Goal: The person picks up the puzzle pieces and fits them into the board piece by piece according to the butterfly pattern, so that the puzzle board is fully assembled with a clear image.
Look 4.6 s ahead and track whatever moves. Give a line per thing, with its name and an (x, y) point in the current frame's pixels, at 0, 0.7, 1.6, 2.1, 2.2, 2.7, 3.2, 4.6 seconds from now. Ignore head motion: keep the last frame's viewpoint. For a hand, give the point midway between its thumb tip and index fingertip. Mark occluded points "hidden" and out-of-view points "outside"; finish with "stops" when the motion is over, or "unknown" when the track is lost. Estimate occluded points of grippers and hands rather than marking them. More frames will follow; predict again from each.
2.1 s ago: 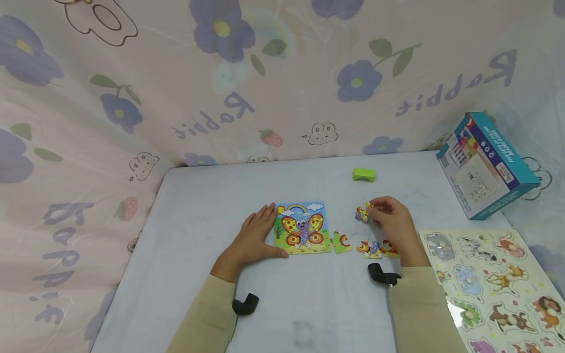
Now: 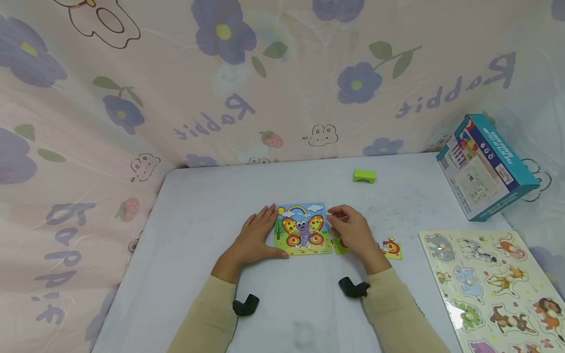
green corner puzzle piece: (340, 245) (340, 245) (340, 245) (342, 242) (342, 241) (347, 232) (339, 226) (292, 241)
right hand: (331, 215) (348, 204) (340, 235) (340, 242) (340, 241) (343, 231) (341, 223) (298, 236)

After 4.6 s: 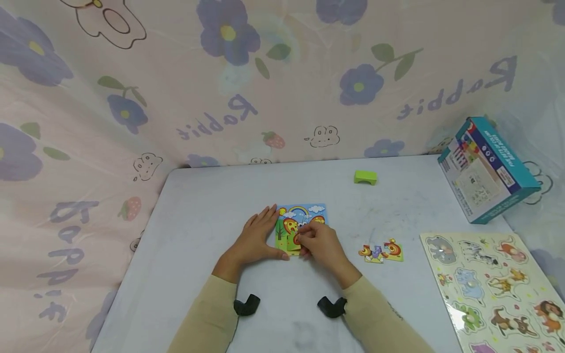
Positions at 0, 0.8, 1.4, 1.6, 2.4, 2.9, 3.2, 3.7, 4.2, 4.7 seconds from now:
right hand: (300, 237) (293, 237) (296, 239) (295, 247) (292, 241) (319, 225) (346, 224) (393, 226) (375, 237) (369, 255)

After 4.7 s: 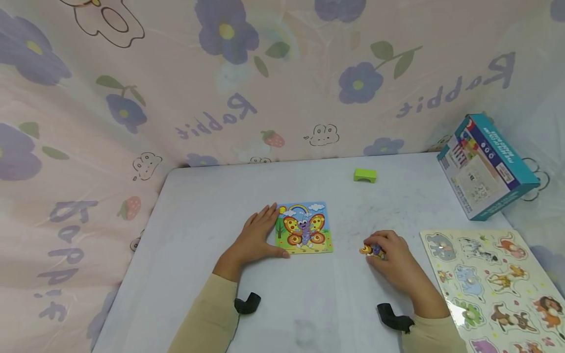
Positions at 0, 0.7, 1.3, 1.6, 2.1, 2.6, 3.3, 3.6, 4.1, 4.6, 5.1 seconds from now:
purple butterfly body puzzle piece: (372, 250) (370, 241) (345, 235) (336, 232) (311, 234) (303, 237) stops
right hand: (369, 253) (366, 242) (349, 235) (340, 231) (320, 233) (310, 234) (317, 232) (316, 232) (305, 238) (324, 228) (372, 218)

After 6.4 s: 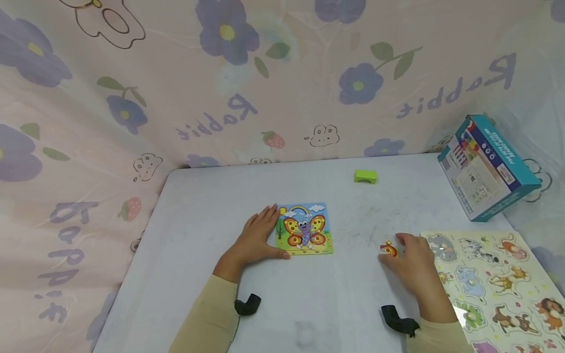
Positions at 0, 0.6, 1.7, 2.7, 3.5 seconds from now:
orange wing corner puzzle piece: (390, 251) (377, 252) (322, 238) stops
right hand: (394, 246) (381, 244) (331, 234) (328, 234) (320, 246)

